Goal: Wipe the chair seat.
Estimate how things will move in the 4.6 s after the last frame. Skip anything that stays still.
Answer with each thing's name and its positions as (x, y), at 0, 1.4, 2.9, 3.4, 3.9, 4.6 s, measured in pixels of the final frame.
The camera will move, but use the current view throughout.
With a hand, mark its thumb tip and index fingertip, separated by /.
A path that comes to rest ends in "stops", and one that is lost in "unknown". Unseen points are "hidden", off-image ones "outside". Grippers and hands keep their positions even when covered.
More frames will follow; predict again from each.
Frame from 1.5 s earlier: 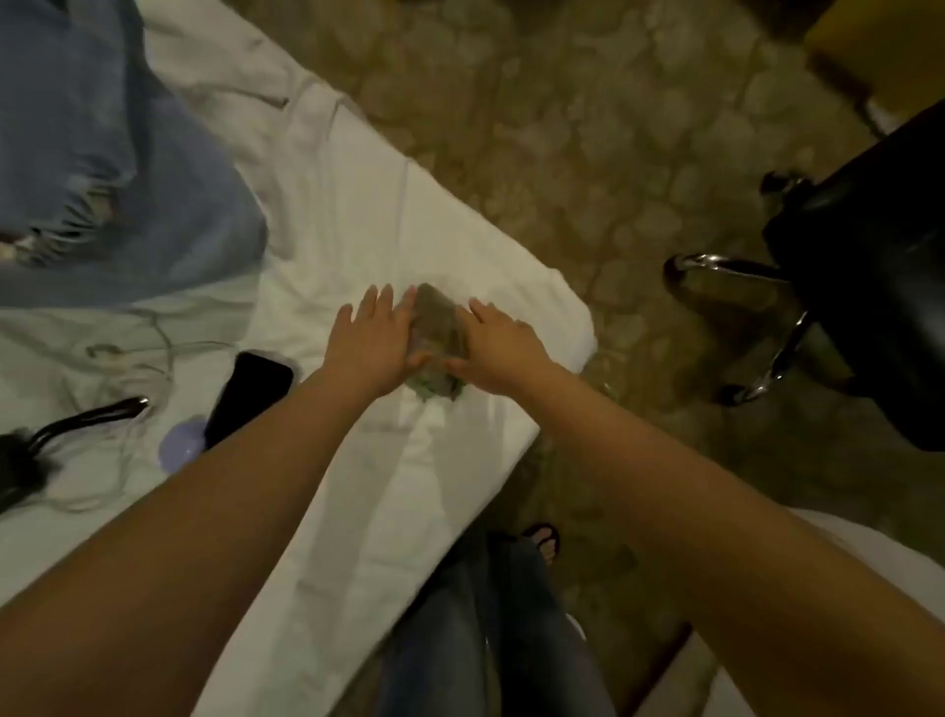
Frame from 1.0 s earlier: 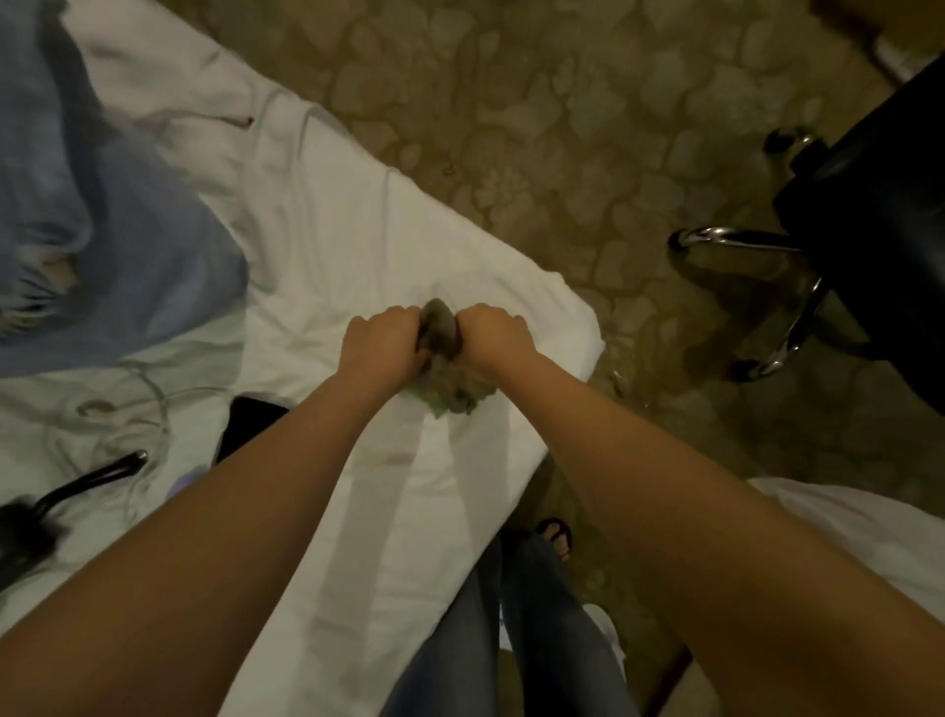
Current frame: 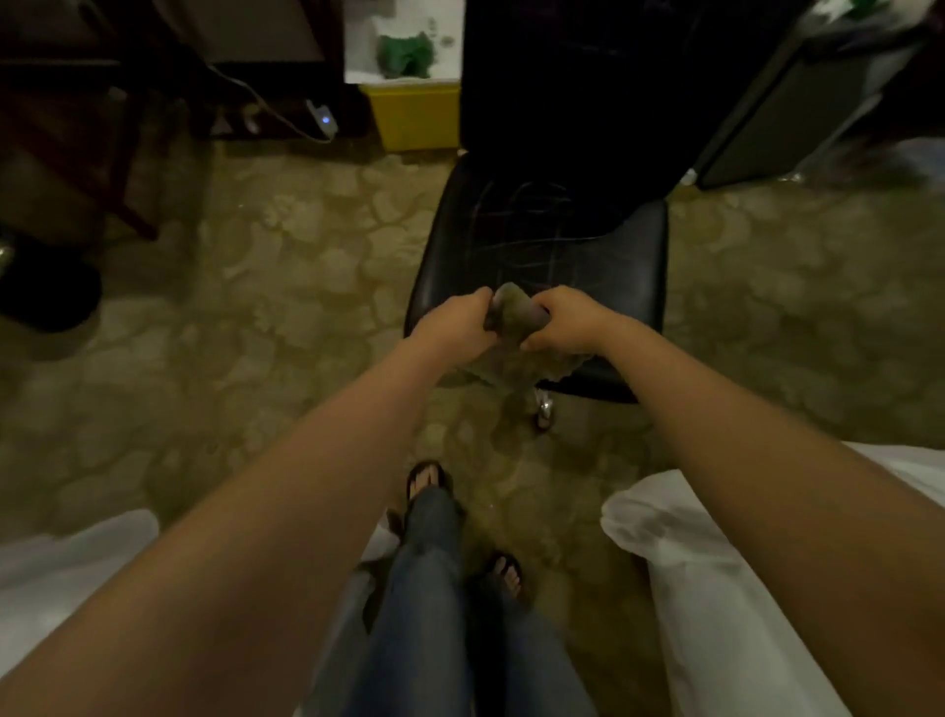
grey-green rag: (512, 334) (589, 233) (539, 249) (519, 269) (544, 269) (532, 271)
left hand: (495, 335)/(487, 314) (521, 221)/(521, 201) (471, 263)/(465, 238) (459, 294)/(446, 269) (476, 325)/(444, 286) (502, 315)/(479, 259)
right hand: (516, 348)/(516, 330) (561, 219)/(590, 204) (514, 241)/(529, 225) (499, 266)/(505, 245) (524, 257)/(539, 239) (511, 270)/(527, 248)

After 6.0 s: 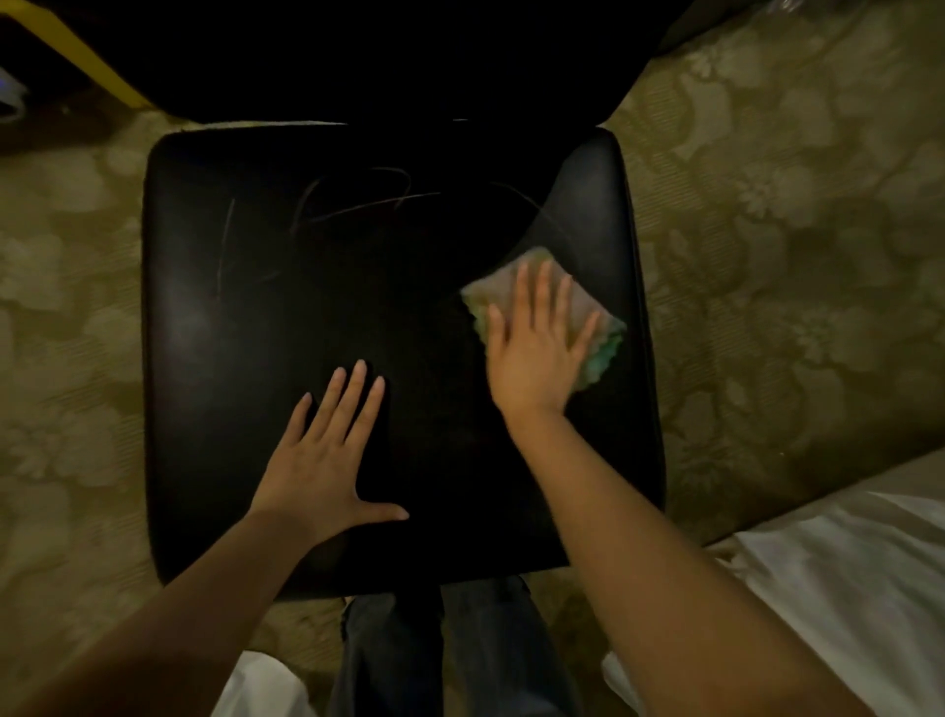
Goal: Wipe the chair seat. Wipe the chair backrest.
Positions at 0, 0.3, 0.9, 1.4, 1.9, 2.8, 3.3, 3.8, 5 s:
grey-green rag: (542, 316) (553, 342) (585, 211) (529, 185) (338, 256) (244, 336) (216, 222) (409, 220) outside
left hand: (418, 509)/(373, 366) (439, 462)/(434, 323) (454, 430)/(424, 290) (388, 437)/(330, 322) (210, 407)/(132, 317) (182, 446)/(156, 329) (212, 373)/(150, 291) (203, 368)/(153, 292) outside
right hand: (497, 305)/(529, 261) (513, 347)/(529, 302) (556, 191)/(589, 155) (490, 175)/(515, 126) (301, 271)/(304, 224) (204, 374)/(198, 321) (178, 239)/(160, 183) (368, 217)/(388, 170) outside

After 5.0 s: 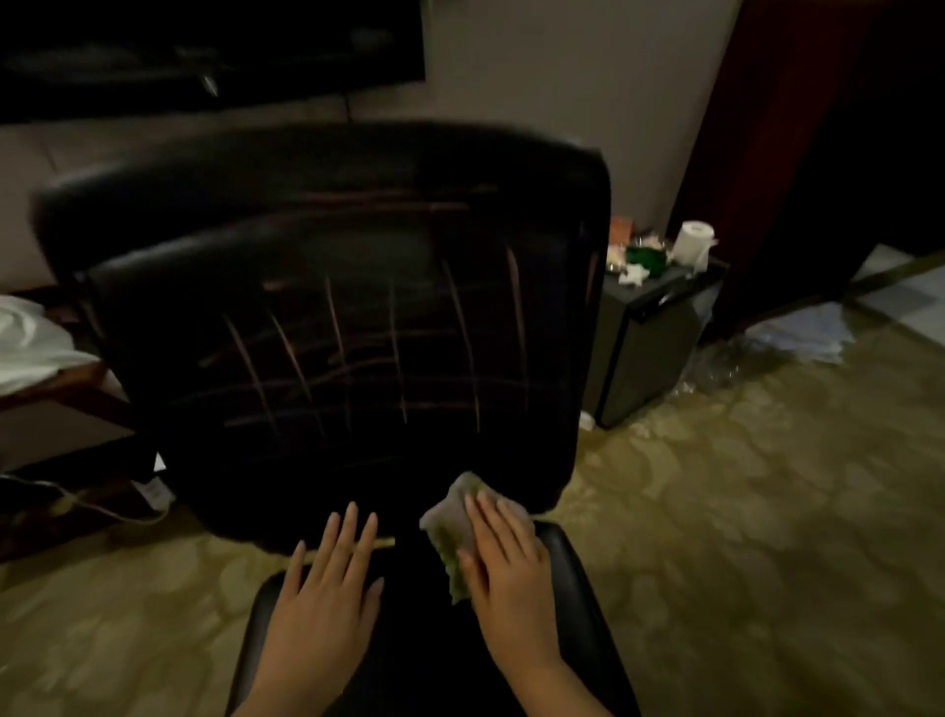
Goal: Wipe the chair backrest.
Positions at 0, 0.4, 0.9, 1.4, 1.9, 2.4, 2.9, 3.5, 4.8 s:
grey-green rag: (472, 532) (422, 251) (362, 343) (357, 359) (327, 398) (317, 452) (347, 475) (410, 445) (469, 317)
left hand: (372, 566)/(364, 517) (243, 383)/(229, 313) (182, 313)/(166, 270) (195, 319)/(175, 276) (173, 350)/(180, 282) (162, 343)/(161, 261) (144, 365)/(147, 297) (229, 356)/(221, 294) (361, 328)/(356, 267)
right hand: (458, 541)/(464, 495) (404, 268)/(437, 214) (360, 373)/(337, 307) (357, 386)/(317, 330) (328, 421)/(284, 382) (331, 474)/(273, 445) (349, 484)/(306, 461) (418, 461)/(373, 426) (459, 343)/(444, 286)

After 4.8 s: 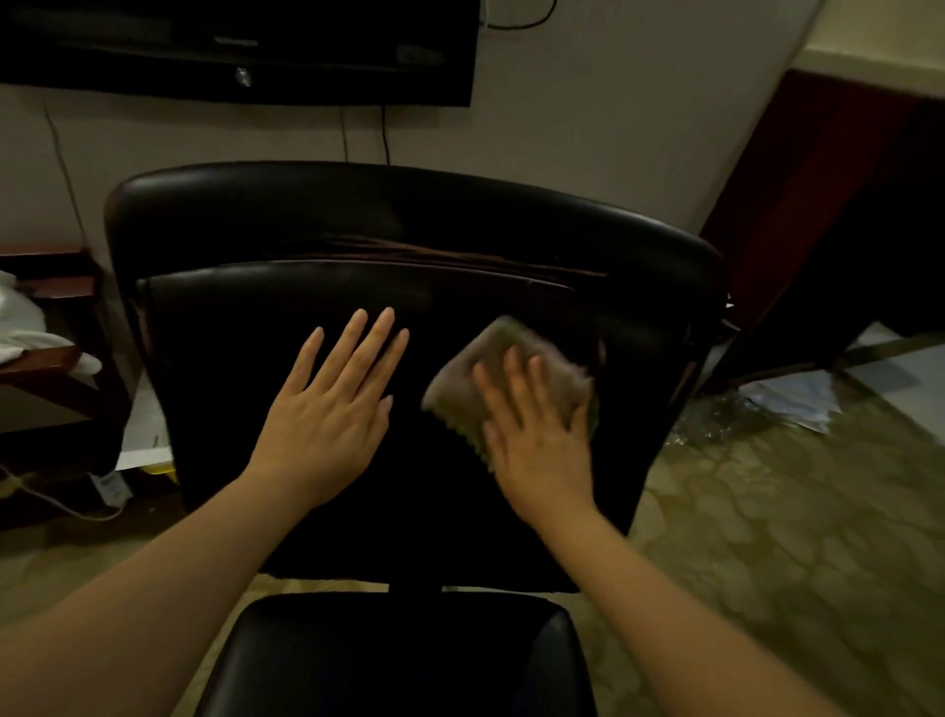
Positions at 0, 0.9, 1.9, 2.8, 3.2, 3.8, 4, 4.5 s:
grey-green rag: (508, 392) (569, 436) hidden (471, 287) (346, 282) (375, 279) (521, 290) (567, 290)
left hand: (390, 396)/(394, 325) (432, 399)/(423, 328) (259, 447)/(262, 376) (156, 156)/(178, 141) (152, 184)/(156, 159) (123, 174)/(152, 152) (134, 174)/(152, 154) (111, 187)/(128, 166)
right hand: (493, 417)/(486, 355) (560, 452)/(554, 400) unknown

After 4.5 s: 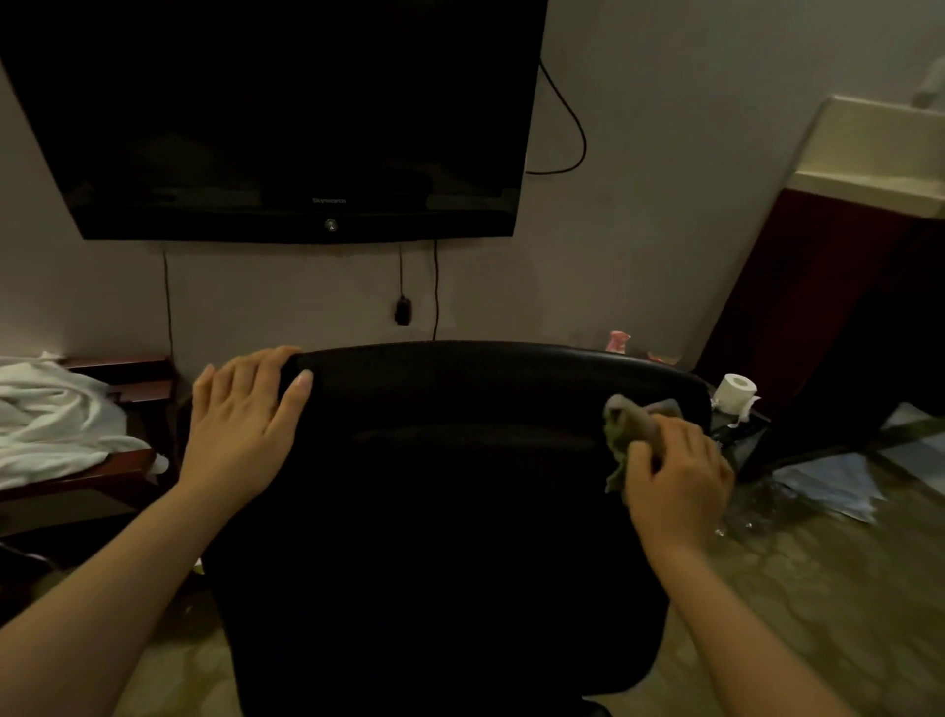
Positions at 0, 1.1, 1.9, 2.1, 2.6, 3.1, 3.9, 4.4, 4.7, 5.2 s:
grey-green rag: (645, 436) (478, 434) (220, 484) (282, 468) (174, 511) (242, 497) (253, 505) (260, 538) (282, 450) (589, 444)
left hand: (304, 381)/(293, 346) (230, 599)/(123, 553) (275, 593)/(205, 546) (273, 588)/(202, 547) (273, 587)/(208, 552) (292, 605)/(240, 550) (301, 595)/(257, 549) (284, 605)/(275, 563) (291, 604)/(245, 544) (282, 618)/(254, 541)
right hand: (641, 442)/(645, 428) (477, 447)/(485, 418) (227, 498)/(240, 461) (293, 483)/(300, 444) (172, 541)/(190, 502) (209, 540)/(241, 506) (220, 549)/(249, 516) (234, 580)/(256, 546) (264, 476)/(259, 433) (580, 451)/(596, 422)

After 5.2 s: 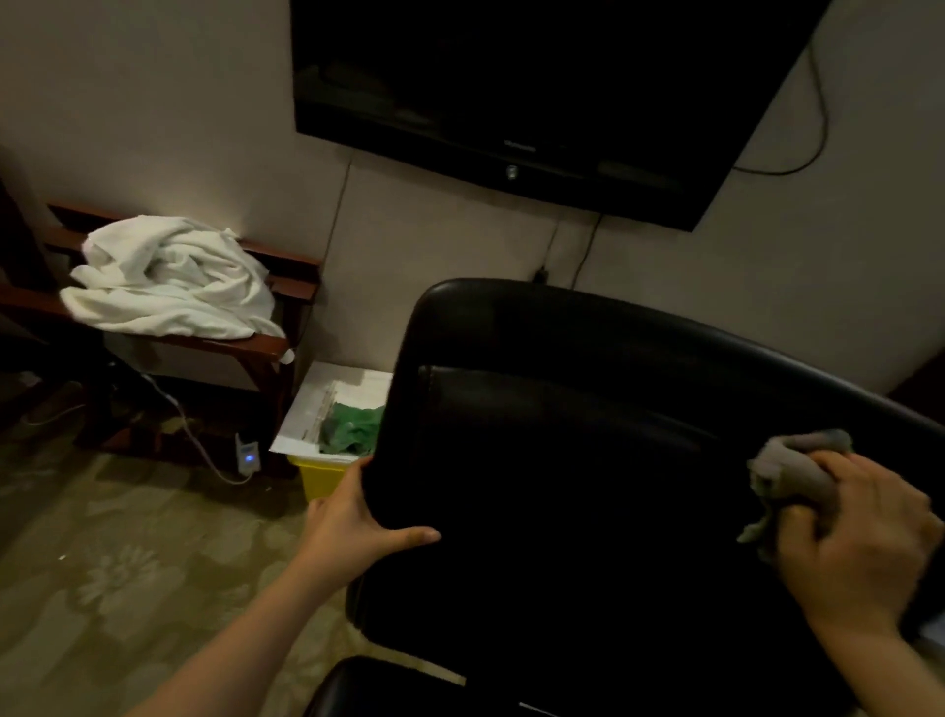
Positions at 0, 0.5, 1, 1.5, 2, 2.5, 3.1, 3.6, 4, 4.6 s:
grey-green rag: (797, 485) (662, 431) (855, 518) (886, 658) (881, 631) (843, 671) (898, 578) outside outside outside
left hand: (435, 540)/(391, 454) (702, 320)/(672, 245) (918, 409)/(862, 363) outside outside/(943, 437) outside outside/(934, 430) outside/(916, 416) (839, 632)/(844, 545) outside
right hand: (792, 489)/(808, 463) (657, 452)/(667, 407) (856, 519)/(860, 482) (914, 651)/(921, 632) (899, 623)/(896, 611) (862, 660)/(846, 654) (934, 577)/(910, 561) outside outside outside

